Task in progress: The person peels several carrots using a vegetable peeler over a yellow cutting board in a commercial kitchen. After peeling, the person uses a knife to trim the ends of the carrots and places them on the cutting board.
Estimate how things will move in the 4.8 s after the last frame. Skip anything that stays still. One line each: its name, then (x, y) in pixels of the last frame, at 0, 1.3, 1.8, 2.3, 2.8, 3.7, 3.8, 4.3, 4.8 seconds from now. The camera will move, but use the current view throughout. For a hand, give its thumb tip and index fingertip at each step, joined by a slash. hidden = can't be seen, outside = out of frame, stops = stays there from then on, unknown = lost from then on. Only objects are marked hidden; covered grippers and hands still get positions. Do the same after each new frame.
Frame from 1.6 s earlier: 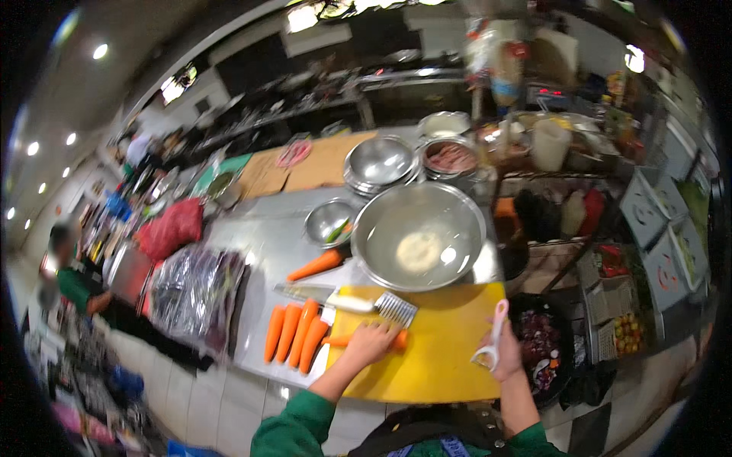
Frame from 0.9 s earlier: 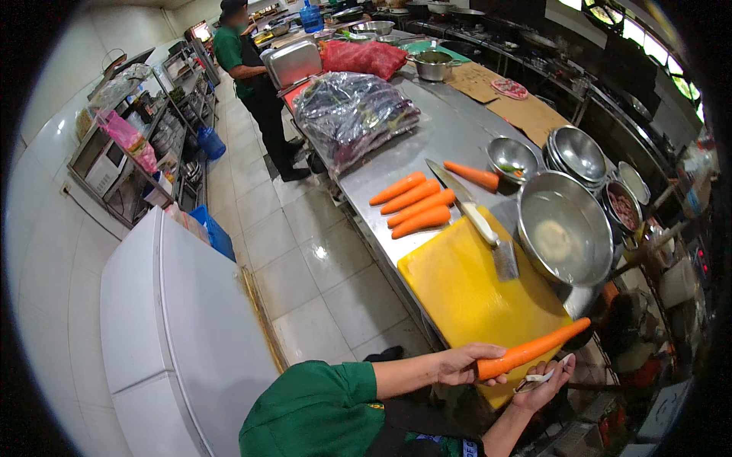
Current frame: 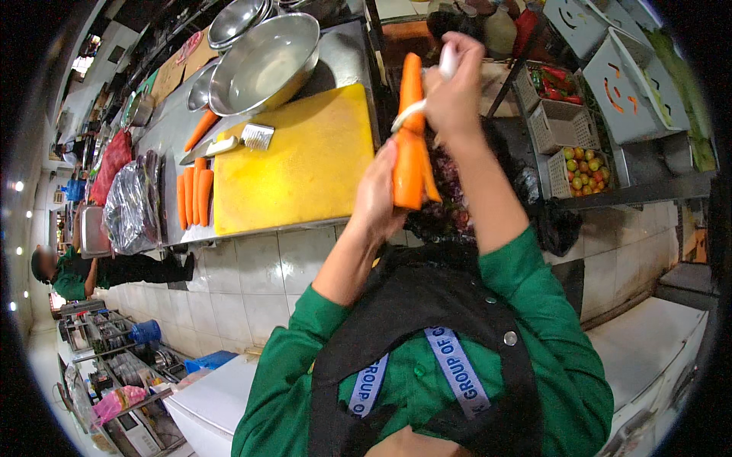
white vegetable peeler: (421, 103) (446, 126) (469, 56) (420, 152) (487, 78) (458, 120) (426, 148) (458, 58) (420, 161)
long slender carrot: (409, 135) (400, 137) (412, 145) (397, 130) (405, 156) (391, 139) (388, 134) (414, 147) (400, 138)
left hand: (384, 141)/(412, 144) (387, 135)/(409, 143) (390, 141)/(413, 138) (383, 134)/(404, 136) (384, 151)/(410, 163) (372, 132)/(401, 140) (370, 131)/(398, 138) (384, 147)/(411, 145) (383, 141)/(412, 150)
right hand: (437, 66)/(454, 38) (451, 98)/(469, 75) (469, 41)/(487, 22) (420, 124)/(438, 93) (486, 58)/(506, 46) (463, 92)/(486, 74) (431, 112)/(451, 88) (464, 40)/(482, 22) (420, 131)/(438, 108)

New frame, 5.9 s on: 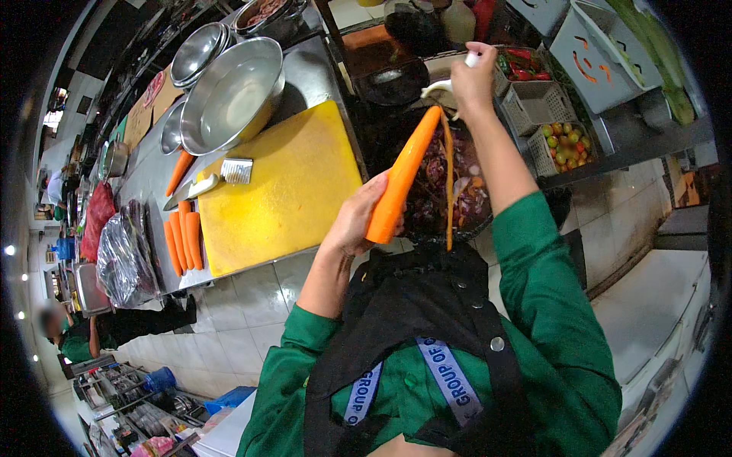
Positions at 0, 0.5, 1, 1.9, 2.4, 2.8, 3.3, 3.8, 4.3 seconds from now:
white vegetable peeler: (453, 83) (403, 175) (444, 119) (417, 166) (381, 155) (462, 71) (443, 91) (476, 103) (494, 153)
long slender carrot: (403, 176) (383, 152) (382, 158) (385, 154) (367, 120) (391, 159) (406, 176) (398, 204) (252, 198)
left hand: (379, 171)/(403, 182) (367, 159)/(396, 161) (360, 162)/(392, 162) (365, 156)/(396, 163) (340, 134)/(374, 127) (372, 161)/(400, 164) (384, 171)/(411, 183) (376, 195)/(390, 186) (245, 209)/(232, 199)
right hand: (457, 67)/(470, 50) (404, 143)/(415, 119) (445, 91)/(463, 75) (418, 129)/(434, 111) (379, 109)/(391, 87) (462, 49)/(476, 35) (447, 73)/(461, 57) (477, 80)/(490, 71) (498, 133)/(511, 128)

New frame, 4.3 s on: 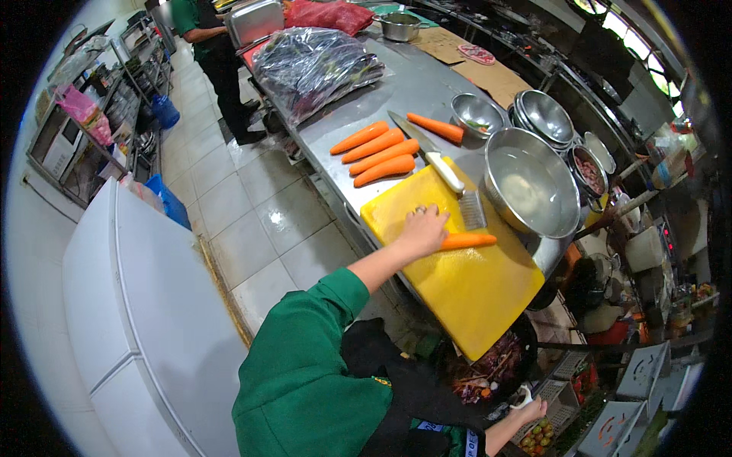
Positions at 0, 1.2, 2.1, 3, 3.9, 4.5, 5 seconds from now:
white vegetable peeler: (524, 400) (513, 385) (578, 367) (571, 374) (537, 374) (557, 375) (569, 366)
thick tapered carrot: (438, 128) (456, 161) (531, 379) (531, 370) (526, 354) (525, 362) (521, 377)
left hand: (443, 231)/(447, 212) (465, 197)/(463, 179) (532, 367)/(522, 383) (534, 357)/(528, 368) (526, 342)/(520, 361) (528, 349)/(523, 365) (526, 364)/(521, 379)
right hand: (541, 397)/(545, 403) (536, 376)/(543, 378) (591, 367)/(599, 371) (586, 372)/(594, 377) (559, 367)/(568, 372) (574, 372)/(583, 376) (581, 367)/(590, 369)

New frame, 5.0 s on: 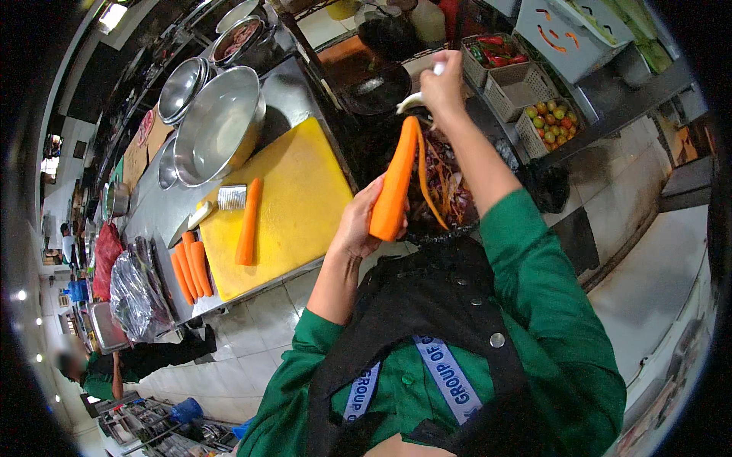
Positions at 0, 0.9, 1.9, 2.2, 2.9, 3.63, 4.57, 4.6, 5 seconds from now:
white vegetable peeler: (420, 96) (372, 179) (392, 171) (449, 96) (447, 89) (449, 95) (401, 179) (402, 174) (478, 142)
thick tapered carrot: (396, 181) (359, 149) (381, 156) (405, 174) (410, 170) (399, 167) (386, 155) (389, 157) (332, 184)
left hand: (374, 176)/(402, 179) (342, 159)/(370, 150) (364, 165)/(389, 164) (380, 168)/(408, 173) (383, 162)/(411, 173) (377, 163)/(405, 172) (368, 163)/(388, 157) (372, 163)/(392, 156) (325, 191)/(328, 182)
right hand: (426, 78)/(436, 62) (371, 141)/(377, 120) (395, 135)/(402, 116) (453, 78)/(466, 67) (454, 73)/(466, 62) (454, 76)/(468, 68) (405, 133)/(419, 117) (405, 129)/(417, 114) (482, 124)/(493, 117)

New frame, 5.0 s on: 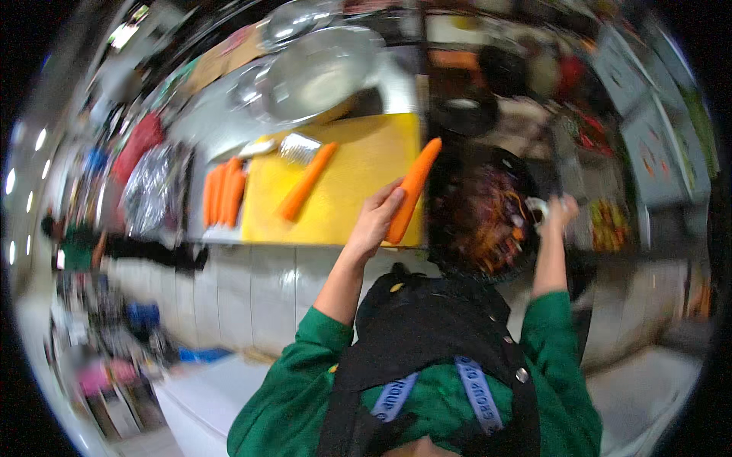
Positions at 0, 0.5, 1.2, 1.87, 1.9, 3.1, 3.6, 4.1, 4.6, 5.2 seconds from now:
white vegetable peeler: (540, 209) (531, 228) (522, 238) (519, 209) (517, 205) (479, 210) (525, 178) (533, 150) (524, 170) (475, 218)
thick tapered carrot: (413, 191) (314, 180) stops
stout carrot: (233, 198) (233, 198) (232, 194) (221, 153) (250, 147) (471, 188) (476, 200) (491, 228) (487, 232) (470, 201)
left hand: (401, 192)/(404, 182) (302, 190)/(288, 174) (246, 176)/(240, 169) (269, 152)/(257, 141) (293, 148)/(286, 138) (450, 180)/(472, 191) (459, 187)/(474, 201) (468, 202)/(489, 217) (449, 202)/(482, 205) (451, 188)/(471, 199)
right hand: (551, 195)/(563, 194) (541, 215)/(551, 214) (529, 221)/(536, 223) (525, 185)/(537, 180) (521, 178)/(533, 170) (494, 183)/(511, 170) (539, 159)/(556, 152) (545, 139)/(559, 130) (536, 159)/(552, 147) (493, 192)/(512, 178)

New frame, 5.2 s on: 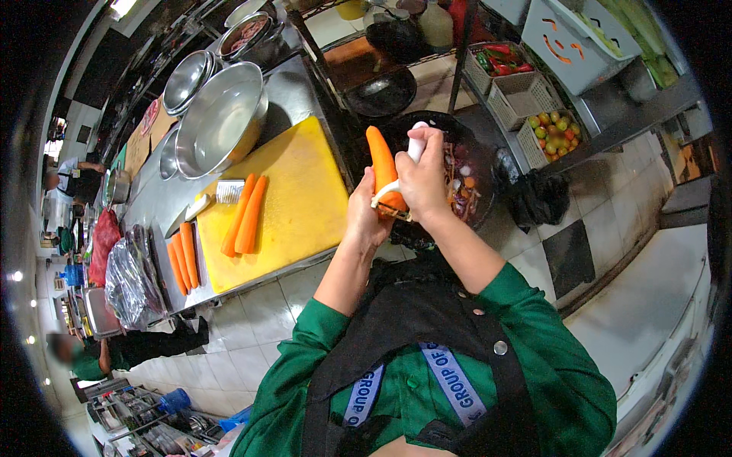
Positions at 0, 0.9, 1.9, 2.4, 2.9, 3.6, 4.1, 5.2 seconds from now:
white vegetable peeler: (398, 183) (426, 96) (400, 90) (394, 177) (417, 129) (366, 164) (443, 72) (392, 167)
stout carrot: (384, 169) (409, 186) (400, 177) (379, 162) (376, 160) (354, 137) (402, 179) (375, 149)
left hand: (366, 167)/(392, 168) (387, 175)/(418, 182) (369, 168)/(395, 161) (359, 162)/(385, 157) (348, 158)/(384, 156) (331, 147)/(360, 134) (368, 170)/(403, 171) (355, 152)/(383, 150)
right hand: (405, 151)/(417, 129) (433, 77)/(445, 59) (408, 67)/(419, 49) (397, 142)/(408, 123) (424, 100)/(439, 86) (369, 124)/(379, 102) (454, 54)/(472, 43) (397, 129)/(412, 110)

